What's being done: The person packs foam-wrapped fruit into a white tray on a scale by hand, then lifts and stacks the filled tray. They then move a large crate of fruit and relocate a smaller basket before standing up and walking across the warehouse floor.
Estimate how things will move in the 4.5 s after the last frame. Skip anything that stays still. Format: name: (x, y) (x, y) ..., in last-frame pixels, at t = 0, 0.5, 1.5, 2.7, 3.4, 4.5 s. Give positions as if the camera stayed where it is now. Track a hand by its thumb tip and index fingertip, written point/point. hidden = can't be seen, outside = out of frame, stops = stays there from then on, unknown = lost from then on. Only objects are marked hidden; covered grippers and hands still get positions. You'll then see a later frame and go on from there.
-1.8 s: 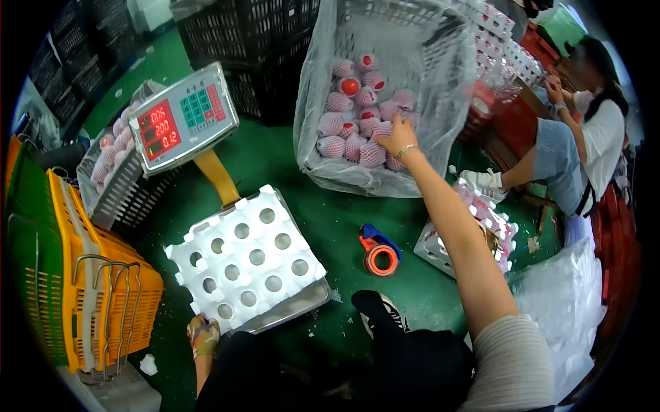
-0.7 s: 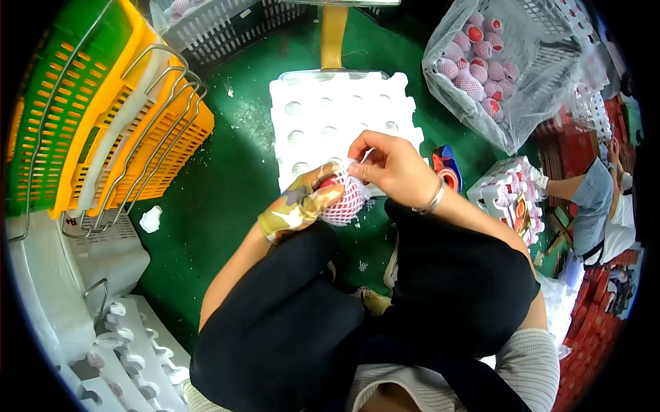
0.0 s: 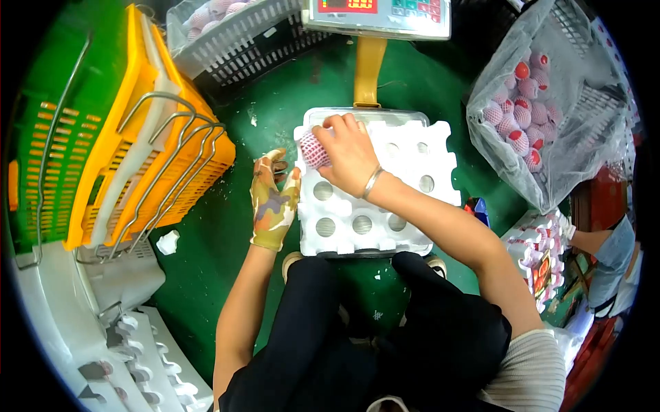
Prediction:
white foam tray: (373, 185) (377, 184) (381, 190) (388, 188) (377, 188) (377, 188)
foam-netted red fruit: (316, 147) (322, 152) (319, 172) stops
foam-netted red fruit: hidden hidden hidden (472, 152) (393, 147) (404, 145)
left hand: (296, 171)/(284, 152) (315, 163)/(312, 142) (319, 196)/(311, 164) (355, 178)/(362, 157) (402, 160)/(405, 146) (410, 154)/(415, 140)
right hand: (325, 160)/(318, 137) (392, 151)/(394, 120) (370, 177)/(384, 144) (487, 160)/(467, 140) (477, 137)/(487, 122) (431, 144)/(445, 143)

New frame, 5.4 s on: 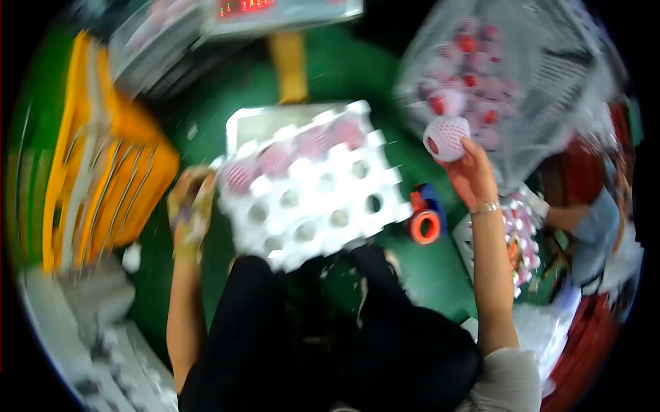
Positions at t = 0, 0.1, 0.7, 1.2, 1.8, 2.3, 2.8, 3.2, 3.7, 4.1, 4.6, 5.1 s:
foam-netted red fruit: (447, 138) (357, 177) (245, 216) (258, 213) stops
foam-netted red fruit: hidden hidden (452, 109) (447, 102) (305, 182) (293, 200) (292, 195) (288, 199) stops
foam-netted red fruit: hidden hidden hidden hidden hidden hidden (459, 105) (468, 128) (322, 201) (324, 217) (215, 125) hidden
left hand: (212, 180)/(215, 176) (197, 194)/(199, 189) (252, 234)/(248, 207) (255, 230)/(253, 205) (251, 232)/(243, 213) (297, 212)/(297, 192) (304, 208)/(307, 192) (259, 227)/(259, 208) (306, 225)/(294, 188) (326, 234)/(319, 192) (216, 133)/(209, 105) (195, 153)/(198, 140)
right hand: (460, 141)/(445, 130) (370, 179)/(356, 159) (249, 218)/(267, 180) (452, 114)/(451, 91) (295, 206)/(306, 178) (299, 205)/(306, 189) (454, 104)/(470, 93) (472, 141)/(470, 121) (341, 192)/(327, 199) (334, 227)/(325, 220) (398, 190)/(394, 159) (478, 112)/(492, 103)

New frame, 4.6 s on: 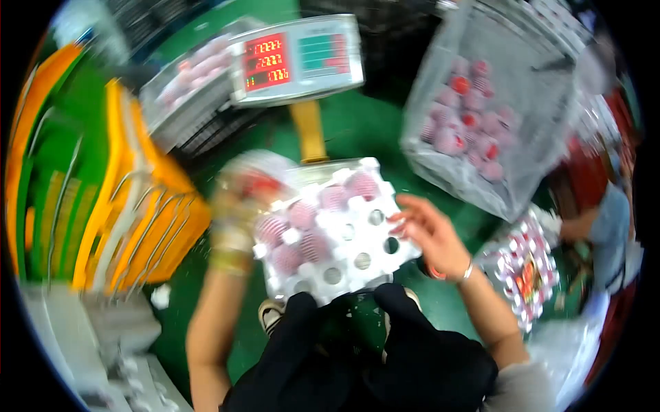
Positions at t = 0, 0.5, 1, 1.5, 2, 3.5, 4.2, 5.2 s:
foam-netted red fruit: hidden (486, 148) (368, 226) (354, 229) stops
foam-netted red fruit: hidden hidden hidden (467, 145) (468, 140) (312, 289) (308, 287) (304, 288)
foam-netted red fruit: hidden hidden hidden hidden hidden hidden (476, 145) (388, 250)
left hand: (260, 187)/(251, 164) (237, 202)/(238, 192) (301, 256)/(301, 240) (350, 238)/(354, 227) (338, 242)/(340, 226) (306, 302)/(301, 277) (298, 312)/(296, 292) (289, 301)/(288, 289)
right hand: (406, 226)/(402, 202) (480, 149)/(492, 138) (366, 245)/(379, 214) (388, 231)/(386, 216) (460, 152)/(467, 134) (475, 146)/(483, 140) (473, 139)/(479, 133) (402, 248)/(394, 238)

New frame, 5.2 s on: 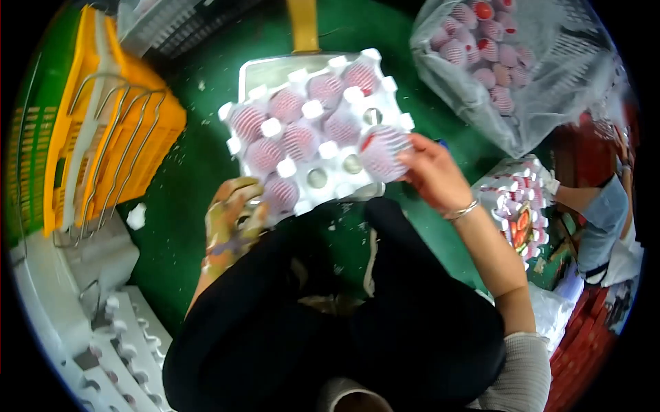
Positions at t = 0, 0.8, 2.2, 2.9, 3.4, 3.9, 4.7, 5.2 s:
foam-netted red fruit: (386, 152) (316, 181) (322, 180) (319, 180) stops
foam-netted red fruit: hidden hidden hidden hidden (475, 56) (409, 108) (380, 112) (377, 113)
left hand: (262, 207)/(260, 190) (318, 197)/(321, 176) (333, 178)/(338, 155) (359, 174)/(365, 158) (295, 173)/(301, 152) (288, 178)/(291, 159) (376, 122)/(388, 113) (306, 145)/(312, 126)
right hand: (405, 149)/(394, 137) (466, 86)/(473, 66) (361, 176)/(385, 142) (473, 60)/(481, 48) (474, 66)/(482, 44) (408, 114)/(419, 100) (467, 93)/(478, 75) (493, 64)/(507, 80)

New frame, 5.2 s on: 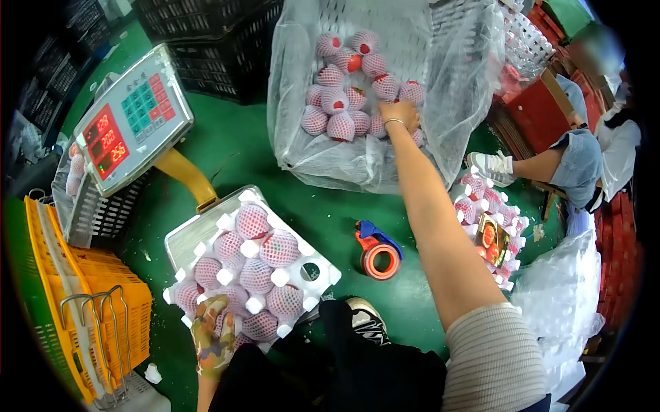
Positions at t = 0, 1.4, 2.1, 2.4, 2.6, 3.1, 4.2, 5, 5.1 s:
foam-netted red fruit: (233, 299) (233, 299) (233, 299) (233, 299) (233, 299) (233, 299) (225, 294) (220, 353) (223, 350)
foam-netted red fruit: (397, 116) (269, 328) (308, 284) (311, 278) (305, 282) stops
left hand: (228, 316)/(224, 301) (276, 348)/(245, 320) (298, 311)/(296, 290) (306, 292)/(308, 276) (259, 309)/(255, 297) (214, 381)/(205, 376) (216, 340)/(202, 335) (197, 362)/(206, 345) (198, 359)/(204, 341)
right hand: (380, 104)/(403, 107) (294, 358)/(283, 330) (310, 296)/(325, 281) (321, 285)/(329, 267) (349, 305)/(359, 279) (359, 313)/(357, 298) (226, 314)/(214, 302) (236, 259)/(220, 240) (235, 257)/(222, 241)

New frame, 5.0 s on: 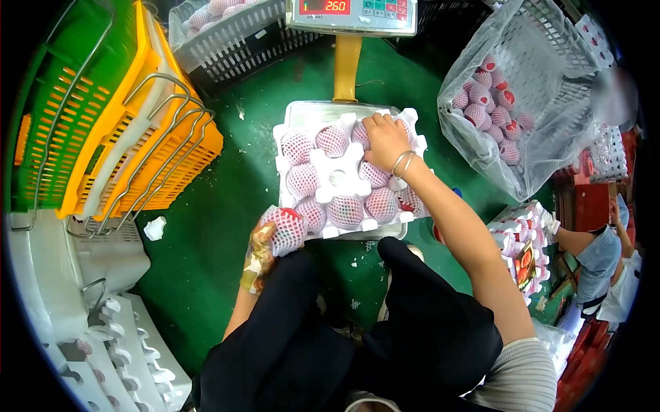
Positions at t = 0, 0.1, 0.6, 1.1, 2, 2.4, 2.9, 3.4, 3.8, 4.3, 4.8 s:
large plastic-lined crate: (519, 98) (519, 98) (519, 98) (519, 98) (527, 90) (541, 97) (539, 97) (549, 99) stops
foam-netted red fruit: (366, 134) (366, 134) (432, 156) hidden hidden hidden hidden hidden hidden hidden hidden
foam-netted red fruit: (284, 229) (285, 228) (353, 161) hidden hidden hidden hidden hidden hidden hidden hidden
left hand: (268, 220)/(282, 210) (267, 219)/(278, 208) (368, 165)/(366, 143) (493, 114)/(498, 105) (447, 105)/(432, 94) (459, 92)/(452, 86) (473, 110)/(458, 95) unknown
right hand: (371, 150)/(368, 127) (370, 148)/(369, 129) (446, 153)/(439, 141) (519, 156)/(533, 140) (564, 149)/(574, 150) (558, 158)/(559, 160) (555, 178)/(566, 179) unknown

